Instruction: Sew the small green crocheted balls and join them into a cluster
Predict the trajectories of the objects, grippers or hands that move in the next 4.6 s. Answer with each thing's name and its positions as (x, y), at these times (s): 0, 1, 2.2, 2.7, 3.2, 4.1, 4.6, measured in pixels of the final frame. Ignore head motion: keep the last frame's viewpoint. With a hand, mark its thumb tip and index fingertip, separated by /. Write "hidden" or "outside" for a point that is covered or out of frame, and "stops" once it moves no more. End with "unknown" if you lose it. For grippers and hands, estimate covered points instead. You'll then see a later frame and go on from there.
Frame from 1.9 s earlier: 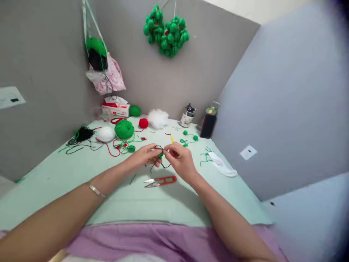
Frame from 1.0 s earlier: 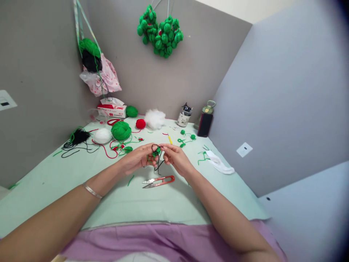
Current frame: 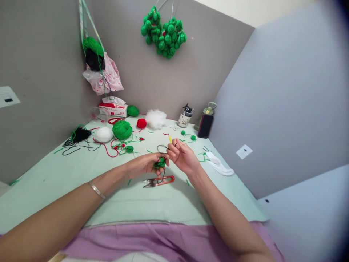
small green crocheted ball: (160, 163) (154, 164) (152, 145) (154, 145) (156, 150) (160, 154) (161, 159)
orange thread snips: (160, 181) (160, 181) (160, 181) (159, 173) (169, 152) (167, 154) (166, 154)
black yarn strand with needle: (163, 150) (182, 153) (173, 154) (175, 153) (167, 156) (191, 148) (191, 148)
left hand: (164, 157)/(169, 163) (160, 159)/(159, 170) (151, 143)/(158, 140) (155, 151)/(157, 140) (157, 154)/(160, 145) (162, 158)/(165, 147) (164, 163)/(167, 151)
right hand: (175, 138)/(177, 149) (209, 137)/(213, 141) (192, 144)/(187, 143) (165, 173)/(163, 177) (168, 150)/(167, 159) (166, 153)/(166, 162) (164, 156)/(168, 164)

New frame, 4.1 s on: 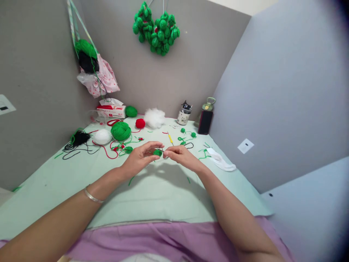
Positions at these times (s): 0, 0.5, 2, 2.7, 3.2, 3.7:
small green crocheted ball: (158, 153) (159, 158) (134, 141) stops
orange thread snips: (165, 153) (164, 152) (173, 176) stops
black yarn strand with needle: (189, 146) (189, 146) (170, 155) (157, 151) (167, 127) (180, 150)
left hand: (160, 157)/(163, 146) (162, 162)/(165, 150) (162, 158)/(164, 143) (151, 141)/(154, 146) (126, 126)/(127, 132) (121, 127)/(119, 131)
right hand: (164, 152)/(165, 160) (163, 155)/(167, 163) (171, 142)/(169, 142) (185, 141)/(185, 142) (212, 128)/(213, 130) (218, 130)/(221, 133)

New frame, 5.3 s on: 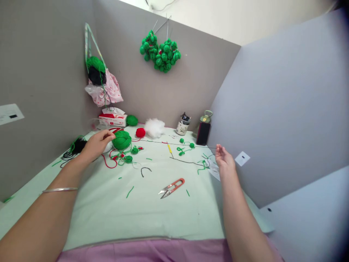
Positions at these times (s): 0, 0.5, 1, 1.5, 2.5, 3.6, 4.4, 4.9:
black yarn strand with needle: (176, 144) (181, 178) (177, 175) (175, 177) (177, 161) (170, 168) (167, 176) (166, 176)
left hand: (116, 135)/(114, 137) (128, 171)/(124, 171) (151, 172)/(152, 174) (160, 169)/(159, 171) (134, 178)/(132, 179) (158, 158)/(153, 165) (161, 165)/(162, 169) (161, 163)/(153, 163)
right hand: (221, 148)/(223, 148) (205, 143)/(205, 141) (192, 147)/(192, 146) (192, 145)/(191, 145) unknown

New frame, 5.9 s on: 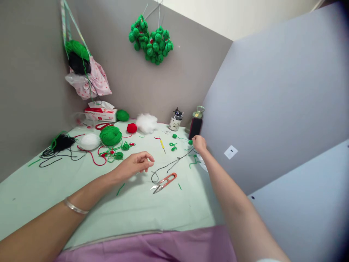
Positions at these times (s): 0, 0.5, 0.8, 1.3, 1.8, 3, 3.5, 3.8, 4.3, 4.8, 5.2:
small green crocheted ball: (190, 142) (180, 136) (148, 153) (145, 152) (146, 152) (150, 159) (151, 162) (152, 166) (146, 163) (140, 157) (144, 157)
black yarn strand with needle: (173, 162) (169, 166) (159, 173) (157, 176) (157, 176) (157, 176) (159, 174) (159, 176) (158, 164) (164, 156) (161, 165)
left hand: (155, 162)/(153, 163) (155, 158)/(154, 160) (150, 150)/(153, 154) (145, 149)/(146, 151) (146, 149)/(145, 152) (156, 164)/(149, 157) (157, 167)/(148, 161) (159, 170)/(151, 165) (153, 167)/(148, 162) (149, 159)/(145, 155) (149, 154)/(148, 155)
right hand: (191, 138)/(193, 137) (182, 138)/(181, 136) (153, 157)/(150, 151) (161, 157)/(159, 161) (159, 161)/(158, 165) (155, 164)/(157, 161) (159, 158)/(158, 160) (155, 162)/(154, 165) (186, 121)/(190, 126) (202, 112)/(204, 110) (156, 156)/(152, 162)

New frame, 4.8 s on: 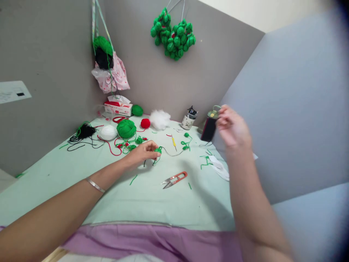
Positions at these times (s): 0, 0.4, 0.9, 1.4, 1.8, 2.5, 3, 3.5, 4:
small green crocheted ball: (158, 151) (160, 152) (160, 163) (165, 162) (161, 153) (157, 143) (159, 143) (162, 146) (163, 148)
black yarn strand with needle: (177, 154) (173, 162) (189, 159) (185, 156) (187, 158) (164, 189) (165, 184) stops
left hand: (162, 155)/(158, 150) (163, 150)/(161, 150) (165, 159)/(171, 157) (168, 158)/(170, 161) (165, 154)/(164, 149) (157, 143)/(157, 139) (158, 143)/(159, 139) (160, 145)/(162, 142) (162, 146)/(163, 144)
right hand: (222, 112)/(226, 110) (169, 153)/(164, 158) (191, 137)/(191, 140) (191, 139)/(191, 137) (193, 143)/(184, 147) (163, 180)/(155, 184) (170, 156)/(165, 157) stops

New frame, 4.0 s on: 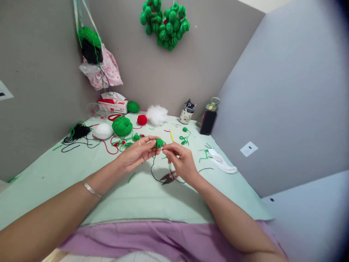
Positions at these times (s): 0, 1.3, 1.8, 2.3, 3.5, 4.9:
small green crocheted ball: (159, 143) (160, 147) (152, 146) (152, 142) (157, 143) (159, 146)
black yarn strand with needle: (162, 180) (160, 176) (176, 148) (178, 167) (167, 168) (167, 168)
left hand: (157, 142)/(159, 139) (164, 149)/(161, 145) (157, 146)/(154, 142) (155, 140)/(151, 139) (156, 141)/(159, 138) (159, 145)/(160, 142)
right hand: (165, 151)/(162, 153) (164, 152)/(163, 151) (219, 129)/(209, 134) (233, 111)/(233, 115) (169, 145)/(168, 148) (162, 148)/(165, 155)

